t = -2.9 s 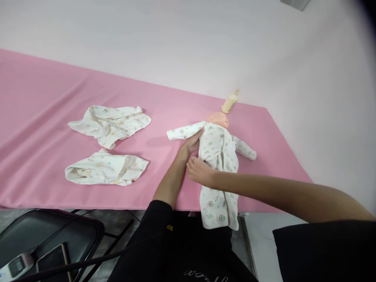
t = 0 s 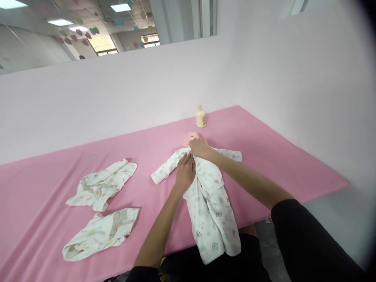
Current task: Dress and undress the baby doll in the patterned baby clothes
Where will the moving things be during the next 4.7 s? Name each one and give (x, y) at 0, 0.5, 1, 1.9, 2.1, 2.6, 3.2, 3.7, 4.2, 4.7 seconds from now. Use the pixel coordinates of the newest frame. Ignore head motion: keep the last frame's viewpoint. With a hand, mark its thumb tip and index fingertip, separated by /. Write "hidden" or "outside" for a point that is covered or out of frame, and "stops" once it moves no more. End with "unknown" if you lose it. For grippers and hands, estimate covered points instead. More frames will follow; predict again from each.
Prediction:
left hand: (194, 162)/(197, 156) (194, 164)/(198, 159) (194, 162)/(195, 154) (190, 149)/(189, 151) (187, 149)/(185, 152) (187, 152)/(184, 154) (191, 159)/(194, 155) (193, 159)/(192, 162) (186, 156)/(185, 157) (185, 163)/(182, 159)

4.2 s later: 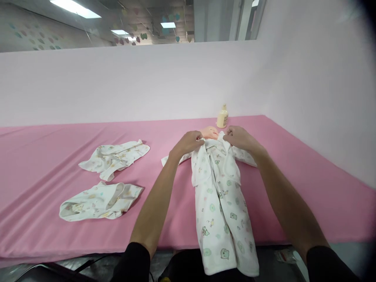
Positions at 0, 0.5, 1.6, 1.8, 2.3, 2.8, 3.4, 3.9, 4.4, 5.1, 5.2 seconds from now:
white baby shirt with green print: (214, 159) (215, 163) (237, 157) (237, 158) (183, 164) stops
left hand: (204, 142)/(203, 144) (201, 151)/(198, 147) (185, 141)/(182, 141) (187, 141)/(184, 144) (184, 146)/(180, 150) (179, 150)/(177, 151) (174, 155)/(170, 157) (174, 145)/(173, 150) (173, 143)/(174, 151) (168, 147)/(167, 153) (168, 147)/(167, 153)
right hand: (225, 141)/(227, 140) (221, 153)/(221, 147) (255, 148)/(256, 146) (239, 142)/(239, 141) (195, 152)/(193, 150) (193, 156)/(187, 147) (196, 150)/(192, 141) (193, 152)/(192, 143) (193, 152)/(189, 147) (189, 152)/(188, 146) (189, 151)/(189, 144)

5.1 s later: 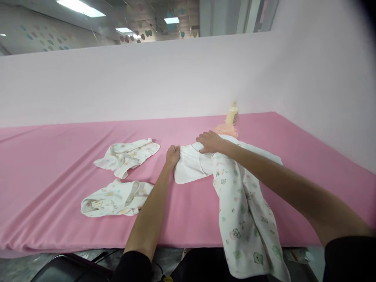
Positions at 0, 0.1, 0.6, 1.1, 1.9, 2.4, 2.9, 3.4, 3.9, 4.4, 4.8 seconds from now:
baby doll with white cloth body: (227, 139) (227, 137) (228, 139) (226, 140) (226, 140) (223, 142) (224, 141) (219, 137) (219, 138) (222, 139) (224, 139)
white baby shirt with green print: (192, 164) (193, 163) (193, 165) (193, 166) (191, 167) (190, 169) (262, 159) (257, 158) (256, 159) (260, 161) (261, 164)
left hand: (179, 145)/(178, 151) (178, 145)/(178, 151) (184, 140)/(184, 149) (182, 144)/(181, 151) (179, 153)/(177, 155) (183, 150)/(181, 151) (181, 145)/(178, 147) (248, 146)/(248, 146) (241, 148)/(243, 146) (249, 153)/(252, 149) (253, 154)/(253, 148)
right hand: (201, 150)/(200, 144) (201, 149)/(201, 142) (201, 148)/(199, 141) (192, 150)/(189, 147) (189, 148)/(189, 142) (186, 152)/(186, 144) (275, 146)/(273, 148) (284, 153)/(280, 156) (305, 151)/(298, 152) (284, 154)/(286, 159) (300, 150)/(298, 153)

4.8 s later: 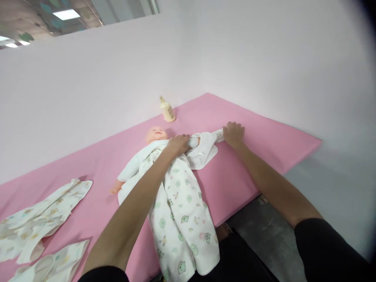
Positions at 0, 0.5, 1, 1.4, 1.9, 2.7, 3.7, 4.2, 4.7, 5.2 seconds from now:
baby doll with white cloth body: (157, 146) (158, 146) (158, 146) (157, 146) (157, 146) (157, 164) stops
white baby shirt with green print: (203, 151) (201, 154) (203, 149) (203, 149) (201, 154) (186, 169) stops
white baby pants with green print: (182, 211) (182, 211) (182, 211) (182, 211) (182, 211) (178, 207) (178, 215) (180, 220) (185, 217) (183, 221)
left hand: (190, 147)/(190, 140) (197, 143)/(200, 139) (198, 144)/(197, 140) (198, 143)/(195, 139) (199, 142)/(195, 137) (139, 165)/(141, 169) (140, 188)/(138, 198) (138, 194)/(141, 206) unknown
right hand: (225, 126)/(225, 128) (205, 138)/(210, 141) (217, 135)/(219, 137) (218, 136)/(220, 138) (208, 140)/(211, 141) (173, 150)/(174, 152) (172, 156)/(184, 159) (179, 161)/(190, 164) (187, 178)/(184, 171) (189, 181)/(191, 178)

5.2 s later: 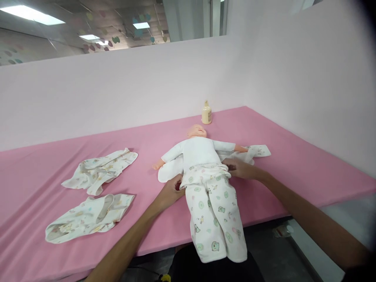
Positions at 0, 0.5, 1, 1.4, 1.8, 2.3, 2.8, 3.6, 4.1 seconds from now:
white baby pants with green print: (213, 208) (213, 211) (214, 215) (216, 219) (217, 220) (220, 223) (223, 237) (222, 239) (224, 242)
left hand: (190, 189)/(184, 188) (191, 217)/(189, 184) (195, 221)/(190, 204) (200, 240)/(189, 201) (208, 253)/(187, 203) (207, 247)/(191, 216) (203, 252)/(194, 222) (211, 251)/(192, 219) (210, 254)/(198, 227)
right hand: (224, 175)/(225, 174) (229, 188)/(221, 171) (228, 193)/(227, 187) (233, 211)/(226, 187) (233, 211)/(228, 190) (236, 214)/(231, 200) (241, 232)/(236, 218) (236, 253)/(232, 224) (235, 251)/(235, 239)

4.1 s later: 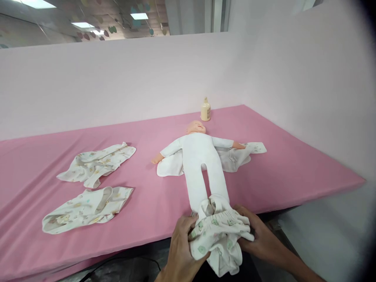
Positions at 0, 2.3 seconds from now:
white baby pants with green print: (220, 233) outside
left hand: (207, 242)/(197, 217) (219, 273)/(211, 270)
right hand: (231, 238)/(231, 228) (326, 265)/(315, 261)

